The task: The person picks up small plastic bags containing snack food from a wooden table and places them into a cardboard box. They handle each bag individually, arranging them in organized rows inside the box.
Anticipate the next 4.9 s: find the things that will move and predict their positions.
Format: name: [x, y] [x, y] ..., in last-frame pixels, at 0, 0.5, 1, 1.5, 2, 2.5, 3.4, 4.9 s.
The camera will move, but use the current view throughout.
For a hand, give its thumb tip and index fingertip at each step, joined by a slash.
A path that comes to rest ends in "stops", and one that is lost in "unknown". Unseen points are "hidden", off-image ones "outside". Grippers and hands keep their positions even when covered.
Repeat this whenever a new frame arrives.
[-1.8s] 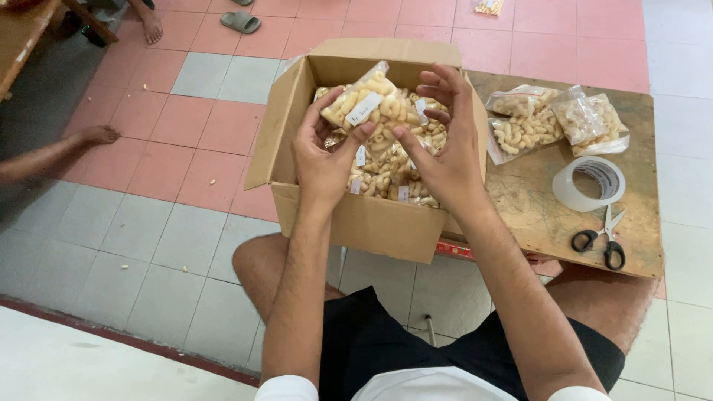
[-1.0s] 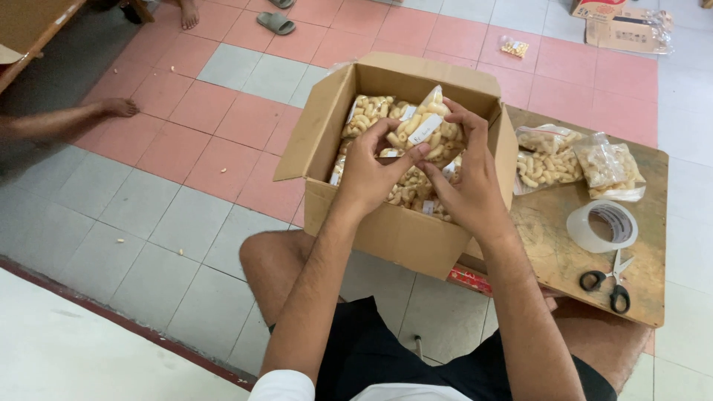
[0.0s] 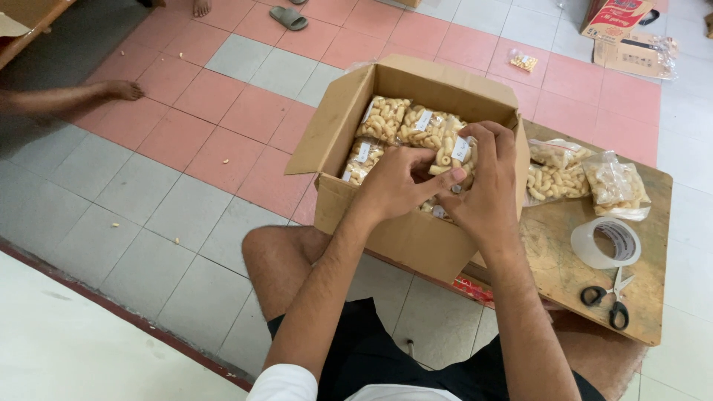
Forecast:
clear snack bag with white label: [457, 155] [457, 158] [471, 163] [470, 169] [469, 175] [468, 181] [468, 181] hidden
clear snack bag with white label: [608, 182] [608, 182] [608, 182] [608, 182] [608, 182] [608, 182] [622, 180] [450, 155]
open cardboard box: [412, 173] [421, 169] [420, 165] [420, 169] [419, 168] [415, 157] [424, 157] [418, 170]
left hand: [463, 177]/[431, 192] [381, 138]/[370, 112] [374, 138]/[374, 115] [376, 142]/[376, 120] [374, 143]/[375, 122] [356, 165]/[355, 184] [370, 178]/[358, 190] [447, 182]/[442, 133]
right hand: [445, 188]/[462, 138] [441, 179]/[458, 138] [403, 188]/[411, 160] [424, 184]/[434, 157] [424, 172]/[432, 161] [454, 229]/[453, 229] [611, 201]/[618, 190] [459, 161]/[456, 166]

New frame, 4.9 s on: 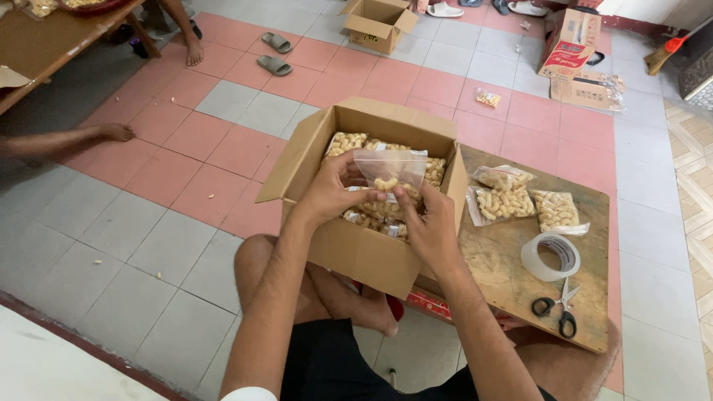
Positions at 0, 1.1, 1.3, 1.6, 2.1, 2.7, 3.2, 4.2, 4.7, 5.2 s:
clear snack bag with white label: [389, 180] [393, 195] [395, 194] [387, 193] [388, 198] [392, 184] [395, 178] [413, 169] [343, 160] [333, 169]
left hand: [387, 203]/[381, 162] [376, 182]/[379, 183] [369, 168]/[372, 177] [360, 161]/[365, 175] [382, 238]/[379, 146] [373, 206]/[374, 168] [384, 201]/[371, 163] [312, 139]/[323, 124] [306, 148]/[311, 139] [315, 151]/[312, 140]
right hand: [391, 184]/[392, 189] [409, 198]/[396, 187] [373, 225]/[400, 175] [371, 215]/[395, 178] [371, 208]/[402, 184] [376, 206]/[412, 160] [390, 196]/[417, 159] [434, 178]/[447, 170] [350, 161]/[347, 147] [330, 171]/[334, 158]

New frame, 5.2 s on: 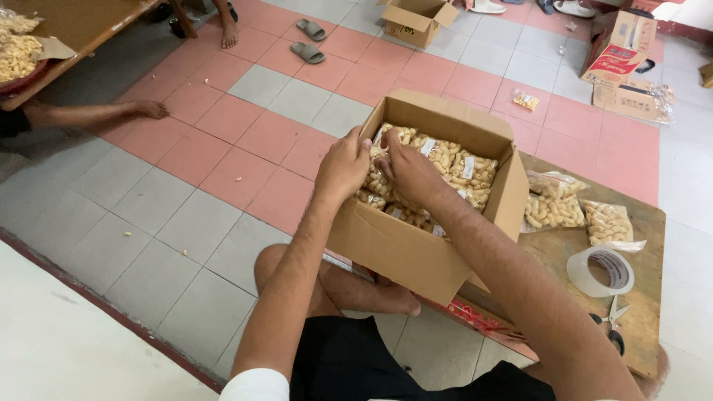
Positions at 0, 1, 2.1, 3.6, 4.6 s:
clear snack bag with white label: [553, 212] [553, 212] [553, 212] [553, 212] [551, 177]
open cardboard box: [423, 192] [424, 193] [421, 183] [425, 173] [422, 181]
left hand: [368, 141]/[362, 130] [366, 140]/[362, 129] [378, 135]/[359, 128] [498, 241]/[482, 242] [473, 258]/[441, 217]
right hand: [379, 163]/[385, 150] [384, 184]/[381, 165] [490, 198]/[499, 152] [516, 258]/[513, 243] [598, 157]/[592, 145]

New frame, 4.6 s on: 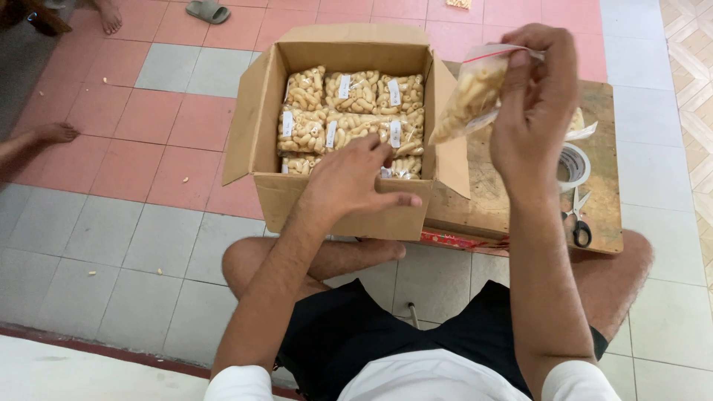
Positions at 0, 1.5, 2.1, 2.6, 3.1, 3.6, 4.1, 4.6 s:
clear snack bag with white label: [476, 95] [368, 136] [367, 137] [376, 133] [369, 116] [371, 110] [364, 110] [359, 114]
left hand: [423, 205]/[385, 167] [362, 125]/[353, 95] [349, 113]/[347, 111] [373, 140]/[362, 114] [353, 118]/[338, 79] [371, 150]/[349, 80] [361, 141]/[334, 77] [357, 132]/[325, 71]
right hand: [522, 54]/[512, 42] [380, 123]/[375, 114] [383, 121]/[376, 121] [390, 110]/[381, 115] [384, 126]/[379, 110] [372, 136]/[367, 85] [359, 152]/[361, 93] [363, 148]/[362, 93]

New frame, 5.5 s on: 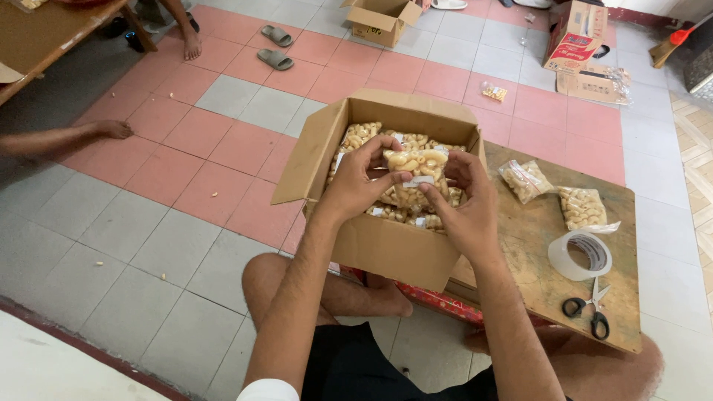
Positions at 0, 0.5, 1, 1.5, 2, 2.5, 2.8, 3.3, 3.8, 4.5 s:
clear snack bag with white label: [417, 173] [456, 151] [450, 160] [462, 152] [422, 208] [421, 218] [418, 218] [394, 207] [398, 206] [398, 212]
left hand: [410, 179]/[401, 152] [417, 188]/[408, 169] [434, 236]/[430, 221] [429, 215]/[433, 219] [381, 209]/[394, 189] [386, 209]/[393, 186] [389, 218]/[383, 222] [355, 171]/[369, 177] [382, 201]/[371, 210] [386, 206]/[378, 212]
right hand: [419, 185]/[446, 153] [467, 161]/[492, 140] [462, 163]/[481, 143] [483, 148]/[486, 129] [421, 210]/[425, 195] [430, 222]/[427, 209] [426, 226]/[429, 207] [407, 214]/[401, 199] [411, 212]/[417, 196] [411, 216]/[410, 197]

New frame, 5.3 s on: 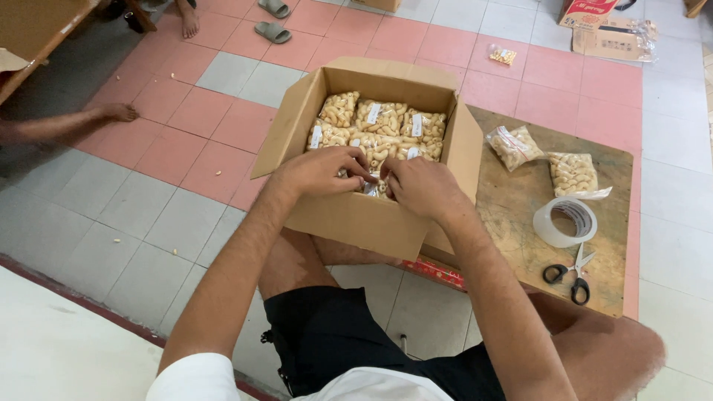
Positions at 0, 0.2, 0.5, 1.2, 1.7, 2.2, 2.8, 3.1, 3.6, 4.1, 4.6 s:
clear snack bag with red zip line: [514, 146] [514, 146] [514, 146] [514, 146] [517, 145] [536, 128] [420, 100] [419, 121] [397, 141] [402, 152] [399, 143]
left hand: [359, 183]/[368, 184] [359, 181]/[372, 180] [356, 178]/[369, 176] [400, 180]/[410, 169] [434, 212]/[446, 191] [439, 170]/[450, 158] [401, 120]/[407, 105] [396, 135]/[403, 116] [375, 135]/[375, 133] [392, 148]/[385, 138] [385, 138]/[382, 136]
right hand: [391, 178]/[390, 182] [392, 179]/[389, 185] [392, 178]/[390, 177] [430, 237]/[438, 196] [510, 177]/[508, 162] [536, 141]/[542, 119] [421, 113]/[471, 77] [414, 124]/[422, 107] [381, 147]/[395, 137] [392, 141]/[401, 135] [421, 129]/[453, 108]

